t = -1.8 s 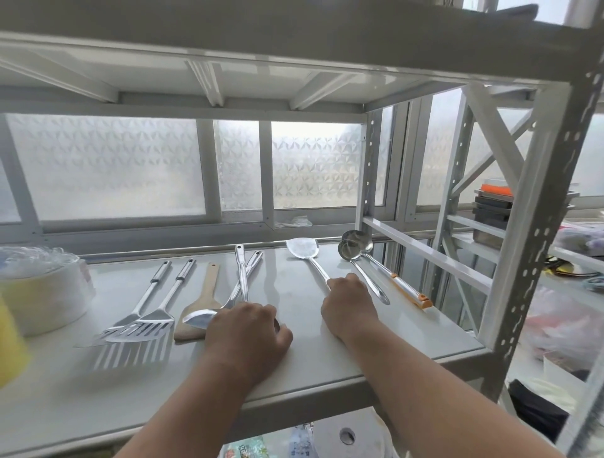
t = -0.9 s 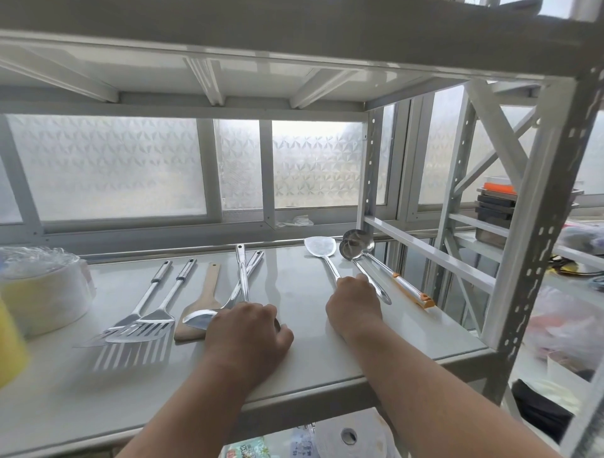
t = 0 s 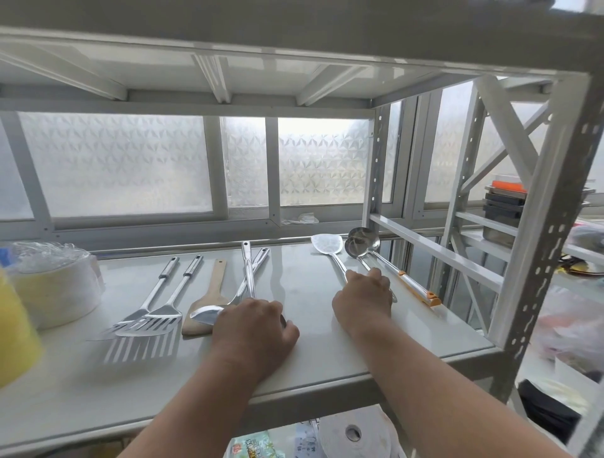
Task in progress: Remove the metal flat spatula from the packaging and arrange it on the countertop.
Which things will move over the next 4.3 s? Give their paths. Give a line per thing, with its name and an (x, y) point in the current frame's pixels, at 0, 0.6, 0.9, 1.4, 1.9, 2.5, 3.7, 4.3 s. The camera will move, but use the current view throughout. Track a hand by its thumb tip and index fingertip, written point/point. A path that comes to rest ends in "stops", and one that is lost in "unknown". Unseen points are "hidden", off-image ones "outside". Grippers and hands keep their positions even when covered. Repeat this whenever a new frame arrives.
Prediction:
solid metal spatula: (343, 269) (322, 269) stops
solid metal spatula: (251, 285) (207, 271) (172, 272) (194, 297) (254, 282) (295, 278) (282, 267) (288, 270)
solid metal spatula: (240, 292) (240, 292) (240, 292) (240, 292) (240, 292) (240, 292) (189, 284) (193, 287)
left hand: (289, 316)/(273, 323) (217, 304)/(215, 304) (190, 265)/(193, 274) (157, 214)/(160, 241) (307, 305)/(308, 299) (289, 306)/(310, 298) (205, 313)/(201, 297) (204, 315)/(200, 297)
right hand: (350, 293)/(351, 280) (325, 303)/(321, 268) (315, 299)/(319, 251) (317, 293)/(336, 291) (311, 300)/(311, 317) (314, 304)/(315, 303) (302, 292)/(301, 294) (303, 294)/(299, 294)

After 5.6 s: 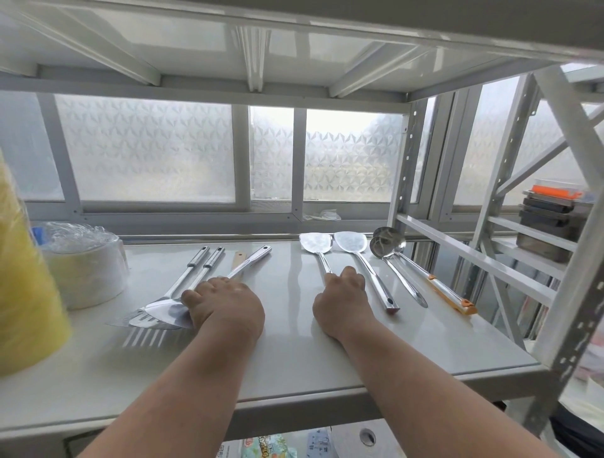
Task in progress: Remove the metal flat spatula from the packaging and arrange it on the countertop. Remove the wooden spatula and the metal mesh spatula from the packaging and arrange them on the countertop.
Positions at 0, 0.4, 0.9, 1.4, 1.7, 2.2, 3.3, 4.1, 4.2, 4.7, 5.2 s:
solid metal spatula: (225, 279) (226, 286) (227, 250) (274, 270) (278, 278) (271, 272) (282, 272) (275, 272) stops
wooden spatula: (238, 261) (238, 261) (238, 261) (238, 261) (238, 261) (238, 261) (238, 261) (223, 281) (224, 278) (229, 261) (225, 270)
left hand: (230, 306)/(221, 286) (220, 309)/(218, 285) (210, 250)/(216, 252) (244, 279)/(242, 262) (239, 305)/(231, 301) (237, 306)/(232, 307) (239, 306)/(234, 310) (216, 316)/(214, 302) (195, 307)/(204, 294) (178, 219)/(164, 218) (237, 273)/(231, 295)
right hand: (330, 294)/(327, 288) (319, 295)/(323, 271) (316, 285)/(323, 273) (305, 312)/(300, 283) (287, 312)/(291, 302) (278, 297)/(282, 298) (284, 295)/(288, 294) (266, 297)/(279, 262) (264, 299)/(275, 261) (280, 285)/(297, 285) (227, 327)/(231, 297)

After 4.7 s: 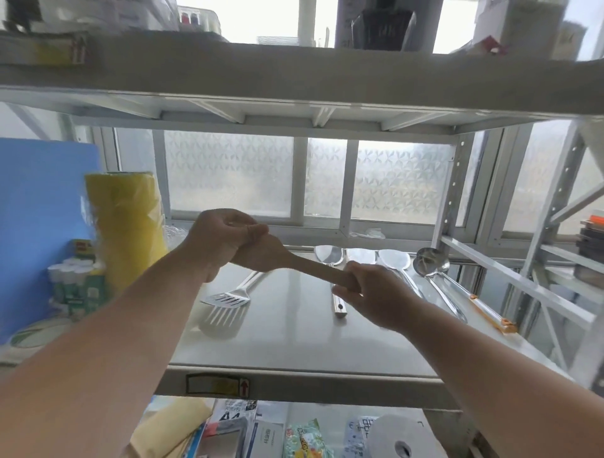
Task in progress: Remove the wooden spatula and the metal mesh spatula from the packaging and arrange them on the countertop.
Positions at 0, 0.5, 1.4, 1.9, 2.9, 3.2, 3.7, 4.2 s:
wooden spatula: (297, 263) (290, 272) (293, 281) (298, 271) (298, 281) stops
slotted metal spatula: (244, 282) (244, 282) (244, 282) (244, 282) (235, 288) (258, 273) (284, 265) (238, 282)
slotted metal spatula: (249, 285) (249, 285) (249, 285) (249, 285) (249, 291) (265, 277) (283, 276) (240, 284)
left hand: (268, 229)/(257, 227) (300, 275)/(294, 292) (246, 302)/(251, 305) (244, 303)/(249, 303) (243, 323)/(219, 313) (250, 304)/(241, 295) (238, 244)/(214, 238) (254, 305)/(253, 310)
right hand: (336, 287)/(350, 288) (295, 315)/(296, 293) (283, 308)/(287, 309) (289, 295)/(292, 299) (300, 319)/(296, 300) (302, 303)/(298, 249) (348, 279)/(350, 277) (241, 329)/(250, 326)

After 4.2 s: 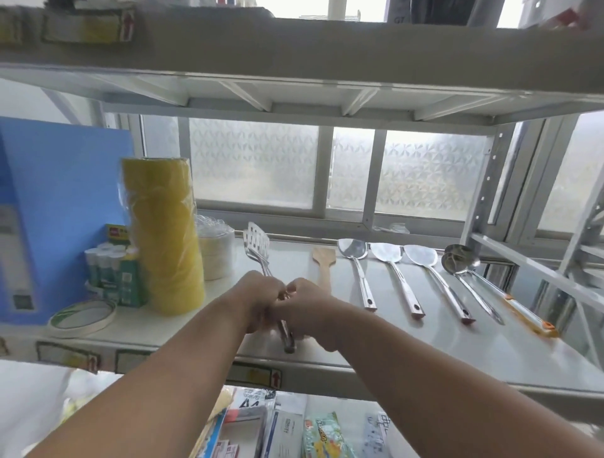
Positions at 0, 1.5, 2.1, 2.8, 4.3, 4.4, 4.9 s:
slotted metal spatula: (265, 272) (241, 266) (242, 265) (243, 259) (258, 272) stops
slotted metal spatula: (270, 275) (292, 269) stops
left hand: (282, 296)/(281, 301) (243, 280)/(240, 278) (245, 279)/(242, 275) (244, 266)/(246, 262) (246, 285)/(241, 292) (251, 280)/(241, 294) (254, 263)/(251, 297)
right hand: (272, 320)/(280, 317) (284, 288)/(286, 284) (285, 289)/(287, 285) (260, 290)/(263, 269) (256, 295)/(252, 301) (262, 297)/(255, 302) (255, 293)/(249, 294)

